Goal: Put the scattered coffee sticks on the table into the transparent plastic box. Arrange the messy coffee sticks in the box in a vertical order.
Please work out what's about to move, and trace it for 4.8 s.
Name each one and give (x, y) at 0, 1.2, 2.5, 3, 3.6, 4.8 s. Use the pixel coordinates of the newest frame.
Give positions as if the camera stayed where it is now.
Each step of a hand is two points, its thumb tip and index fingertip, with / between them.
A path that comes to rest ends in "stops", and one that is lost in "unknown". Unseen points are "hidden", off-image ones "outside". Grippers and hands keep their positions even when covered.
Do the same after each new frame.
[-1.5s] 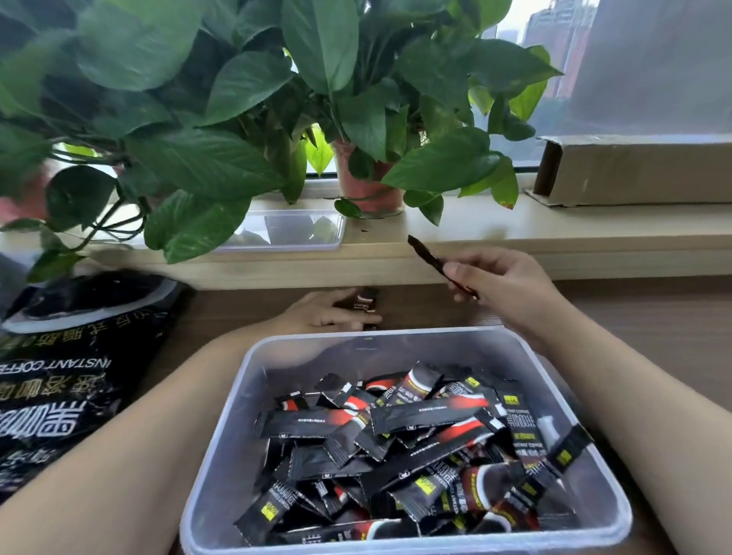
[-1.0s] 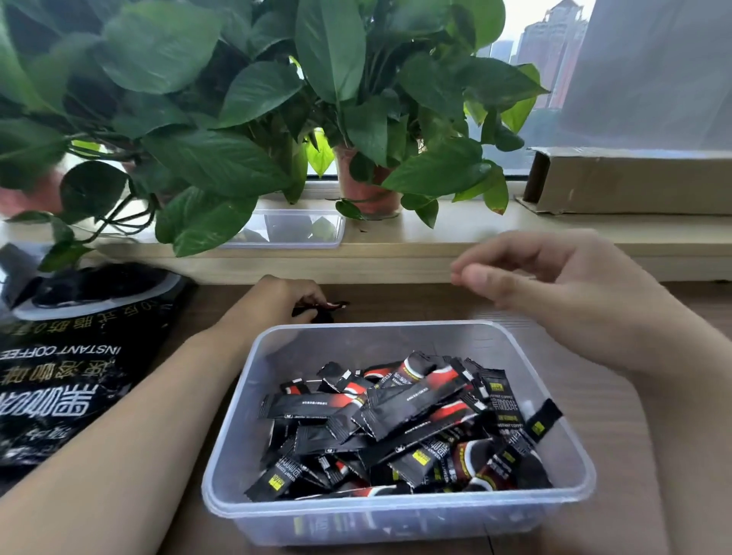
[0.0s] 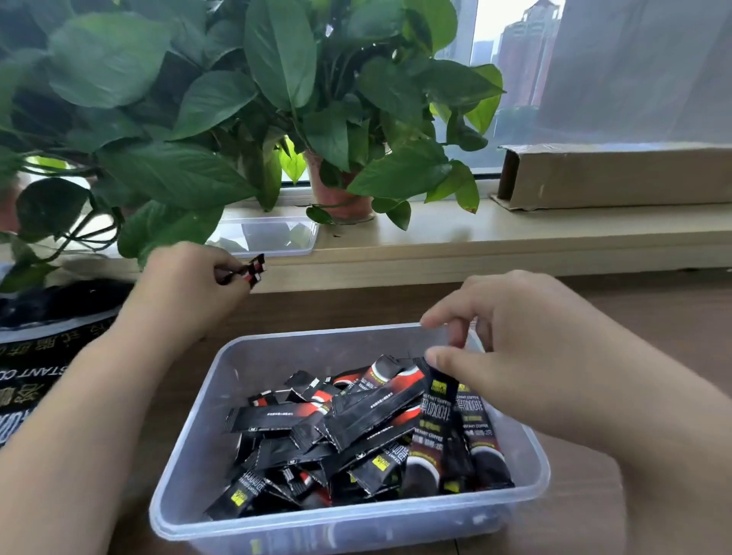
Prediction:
left hand: (247, 272)/(243, 269) (304, 327)/(295, 332) (247, 282)/(266, 328) (254, 285)/(273, 331) (270, 288)/(279, 325) (279, 300)/(290, 324)
right hand: (423, 341)/(414, 326) (358, 418)/(343, 364) (287, 419)/(262, 421) (292, 420)/(271, 445) (341, 384)/(312, 376) (377, 403)/(360, 386)

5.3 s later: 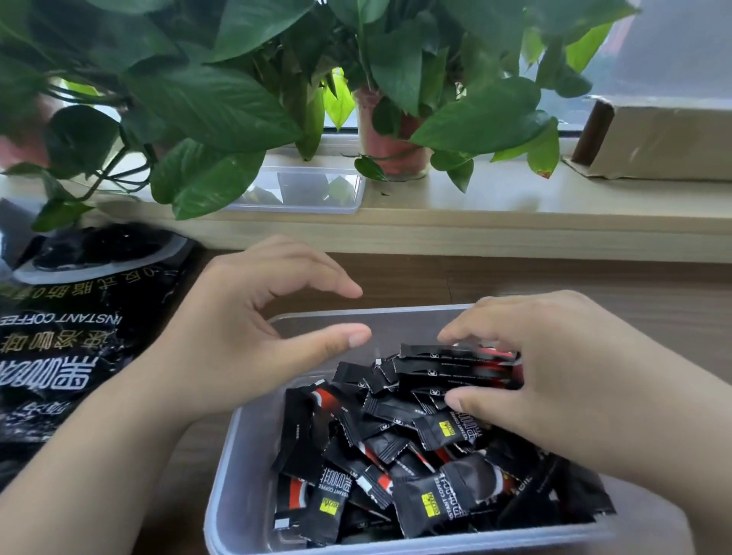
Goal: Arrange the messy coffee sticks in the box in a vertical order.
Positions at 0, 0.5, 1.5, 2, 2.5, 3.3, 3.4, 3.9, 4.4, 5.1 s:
bundle of black coffee sticks: (462, 366) (429, 353) (380, 281) (380, 268) (330, 259) (331, 270) (331, 265) (360, 306) (309, 258) (322, 273)
black and red coffee stick: hidden hidden hidden hidden hidden (417, 329) (454, 319) (375, 323) hidden hidden
black and red coffee stick: hidden hidden hidden hidden (388, 369) (388, 369) (388, 369) (388, 369) (388, 369) (399, 256)
left hand: (365, 325)/(358, 290) (346, 333)/(376, 316) (377, 232)/(387, 255) (370, 229)/(368, 223) (338, 227)/(340, 208) (342, 242)/(351, 212) (342, 238)/(352, 206) (377, 284)/(383, 224) (313, 229)/(319, 203) (330, 244)/(330, 217)
right hand: (431, 387)/(420, 326) (432, 350)/(422, 356) (362, 303)/(363, 291) (405, 299)/(426, 327) (399, 350)/(394, 312) (402, 340)/(411, 344) (421, 304)/(446, 313) (382, 304)/(386, 341) (402, 365)/(387, 333) (422, 266)/(426, 290)

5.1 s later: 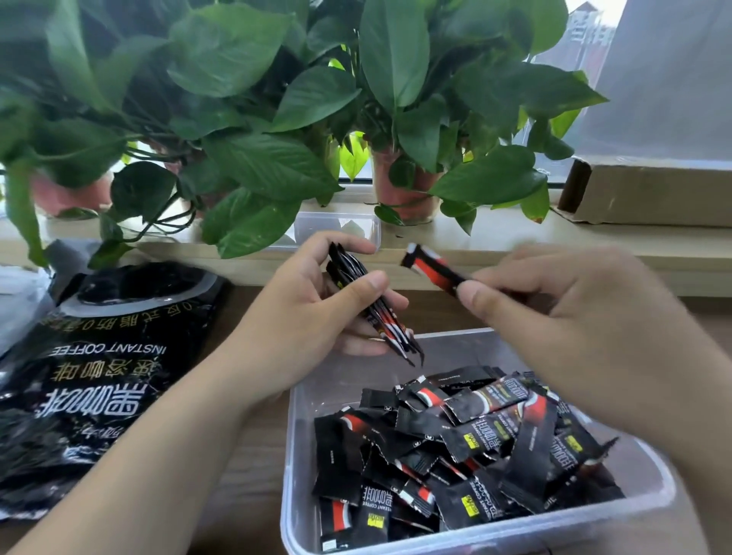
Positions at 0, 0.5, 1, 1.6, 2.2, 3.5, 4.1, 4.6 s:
bundle of black coffee sticks: (373, 301) (390, 324) (380, 317) (354, 305) (355, 306) (328, 453) (337, 455) (337, 455)
black and red coffee stick: (455, 283) (400, 326) hidden hidden hidden hidden hidden hidden
left hand: (382, 276)/(378, 255) (396, 302)/(397, 272) (383, 280)/(378, 281) (352, 264)/(346, 270) (353, 267)/(344, 271) (341, 275)/(362, 292) (338, 280)/(362, 294) (368, 410)/(362, 437)
right hand: (469, 291)/(466, 313) (373, 363)/(387, 361) (364, 326)/(376, 343) (344, 456)/(286, 479) (353, 524)/(359, 497) (307, 445)/(353, 463) (363, 419)/(350, 430) (429, 364)/(414, 362)

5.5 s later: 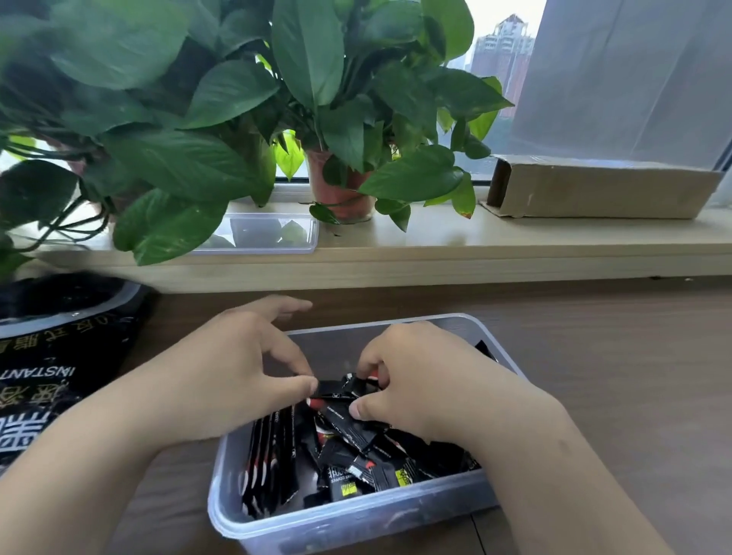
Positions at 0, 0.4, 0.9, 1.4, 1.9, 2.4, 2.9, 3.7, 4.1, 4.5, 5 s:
bundle of black coffee sticks: hidden hidden hidden (353, 375) (372, 301) (332, 313) (334, 303) (309, 294) (303, 298) (318, 308) (323, 311)
black and red coffee stick: hidden hidden hidden hidden hidden hidden hidden (535, 439) (535, 439) (535, 439) (491, 251)
left hand: (328, 388)/(335, 395) (306, 400)/(304, 415) (293, 378)/(286, 412) (290, 379)/(284, 416) (305, 354)/(302, 378) (330, 321)/(331, 297) (326, 306)/(332, 324) (317, 295)/(303, 296) (310, 286)/(296, 297) (325, 298)/(311, 310) (328, 299)/(314, 310)
right hand: (344, 405)/(354, 381) (341, 401)/(318, 377) (300, 455)/(336, 403) (363, 382)/(383, 384) (369, 282)/(369, 293) (336, 300)/(333, 318) (317, 319)/(335, 307) (313, 321)/(314, 301) (474, 320)/(460, 321) (542, 444)/(510, 408) (529, 225)/(536, 250)

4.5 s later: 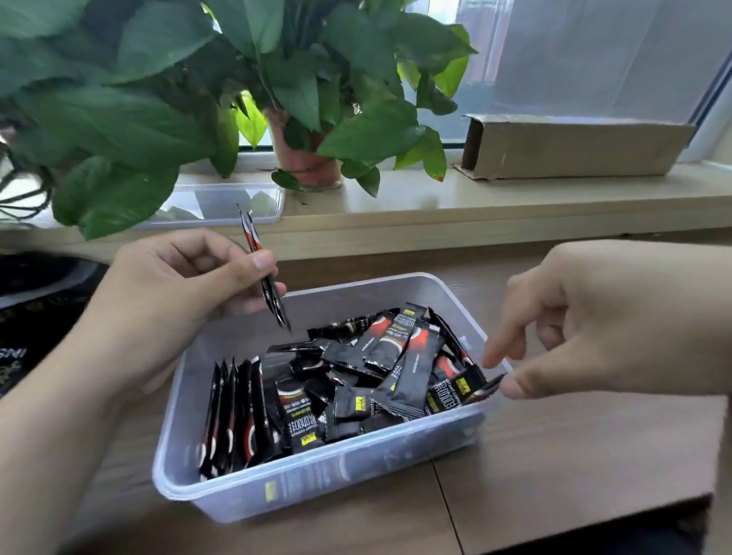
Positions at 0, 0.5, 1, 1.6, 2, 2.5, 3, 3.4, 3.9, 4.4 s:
bundle of black coffee sticks: (264, 270) (266, 272) (249, 267) (251, 270) (251, 272) (234, 255) (262, 275) (272, 285) (262, 278) (246, 268)
black and red coffee stick: (478, 395) (432, 196) (245, 256) hidden hidden hidden hidden hidden hidden hidden
black coffee stick with yellow label: hidden hidden hidden hidden hidden (296, 387) (331, 272) (289, 298) (276, 285) hidden
black and red coffee stick: hidden hidden hidden hidden (279, 409) (269, 341) (360, 209) (258, 223) (254, 218) (308, 211)
left hand: (270, 259)/(258, 273) (270, 258)/(257, 271) (245, 248)/(242, 263) (257, 256)/(242, 271) (260, 259)/(242, 272) (241, 249)/(231, 262) (291, 269)/(257, 281) (308, 284)/(269, 289) (274, 269)/(265, 284) (257, 267)/(241, 272)
right hand: (485, 389)/(458, 358) (476, 170)/(481, 196) (279, 302)/(269, 298) (243, 456)/(284, 390) (277, 427)/(298, 392) (282, 341)/(272, 353) (345, 204)/(340, 196) (257, 235)/(253, 230) (261, 233)/(252, 252) (308, 213)/(302, 225)

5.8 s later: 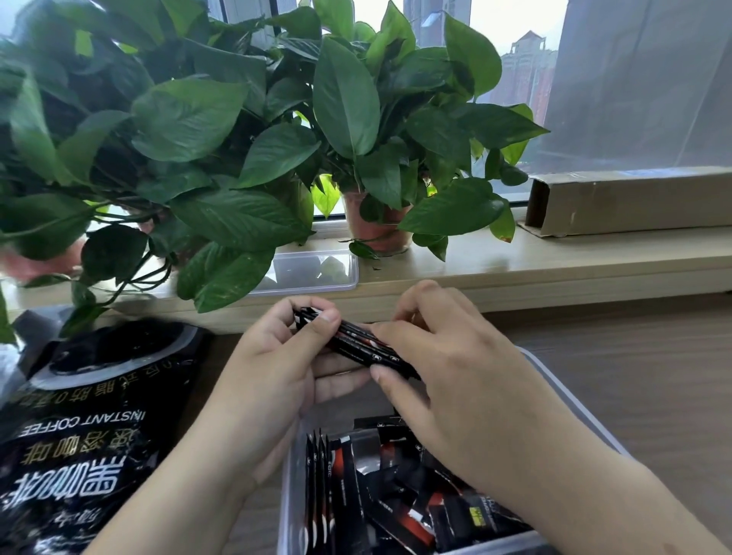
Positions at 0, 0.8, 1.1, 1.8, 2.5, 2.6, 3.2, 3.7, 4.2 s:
bundle of black coffee sticks: (359, 343) (421, 337) (415, 344) (390, 450) (339, 503) (339, 518) stops
pair of black coffee sticks with yellow labels: hidden hidden hidden hidden hidden hidden hidden (380, 454) (405, 401)
left hand: (338, 316)/(342, 315) (351, 445)/(373, 475) (356, 470)/(361, 491) (332, 477)/(357, 490) (309, 456)/(354, 461) (319, 472)/(358, 483) (316, 469)/(351, 493) (318, 467)/(357, 492) (322, 476)/(373, 485)
right hand: (380, 368)/(381, 354) (425, 352)/(430, 367) (422, 360)/(427, 377) (386, 468)/(431, 466) (326, 515)/(354, 504) (335, 510)/(361, 516) (359, 548)/(365, 469) (381, 461)/(404, 454) (413, 379)/(428, 405)

